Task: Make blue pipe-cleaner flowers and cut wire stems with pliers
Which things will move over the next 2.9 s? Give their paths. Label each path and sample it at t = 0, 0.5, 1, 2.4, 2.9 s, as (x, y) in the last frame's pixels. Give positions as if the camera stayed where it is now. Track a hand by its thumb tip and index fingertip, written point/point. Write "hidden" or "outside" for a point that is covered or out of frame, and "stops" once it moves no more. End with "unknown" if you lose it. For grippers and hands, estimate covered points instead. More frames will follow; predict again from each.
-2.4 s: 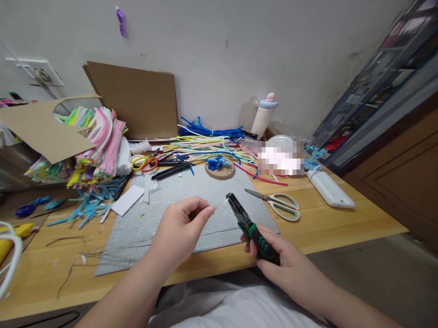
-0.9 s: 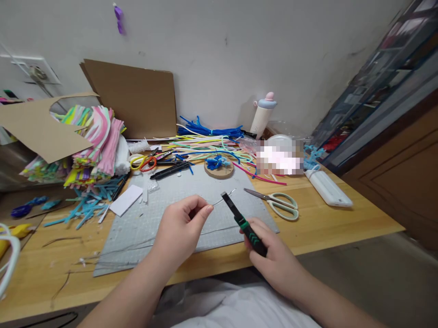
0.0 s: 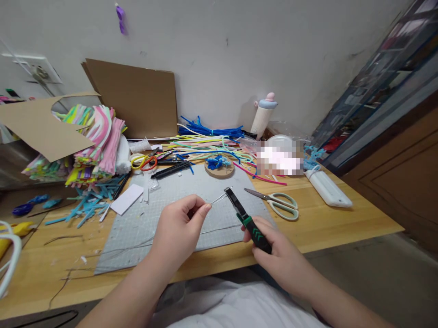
green and black pliers: (248, 223) (247, 222) (282, 214) (290, 207) (290, 207)
thin silver wire stems: (205, 208) (205, 209) (181, 227) (309, 128) (237, 114)
left hand: (209, 206)/(206, 218) (208, 206)/(204, 219) (220, 225)/(221, 231) (216, 186)/(225, 182) (212, 192)/(217, 191)
right hand: (259, 249)/(248, 245) (258, 250)/(247, 245) (280, 231)/(275, 227) (364, 94)/(334, 108) (231, 99)/(228, 112)

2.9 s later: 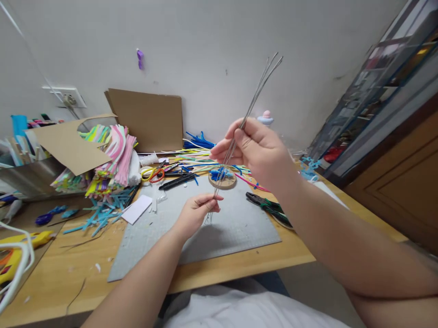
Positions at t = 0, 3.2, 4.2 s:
thin silver wire stems: (237, 137) (228, 231) (225, 220)
right hand: (232, 130)/(230, 139) (283, 174)/(279, 171) (241, 204)/(242, 210)

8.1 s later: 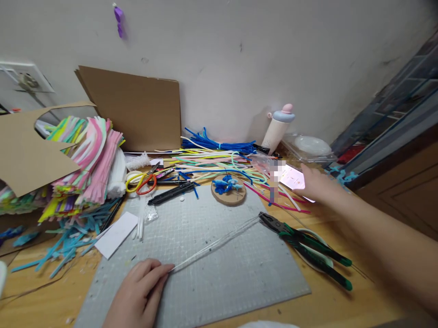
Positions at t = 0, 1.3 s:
smartphone with lit screen: (291, 178) (312, 202)
right hand: (292, 187)/(299, 166) (323, 212)/(318, 188)

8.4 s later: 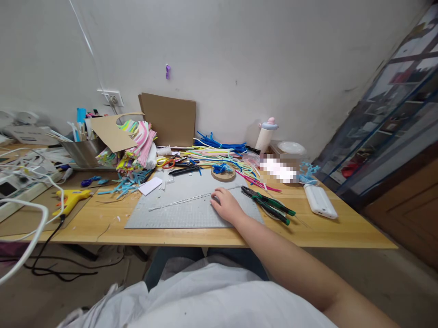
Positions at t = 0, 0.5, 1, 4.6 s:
small cream case with pearl strap: hidden hidden (95, 266) (162, 223)
right hand: (212, 201)/(211, 198) (212, 201)/(211, 198) (212, 202)/(210, 198) (164, 234)/(165, 220)

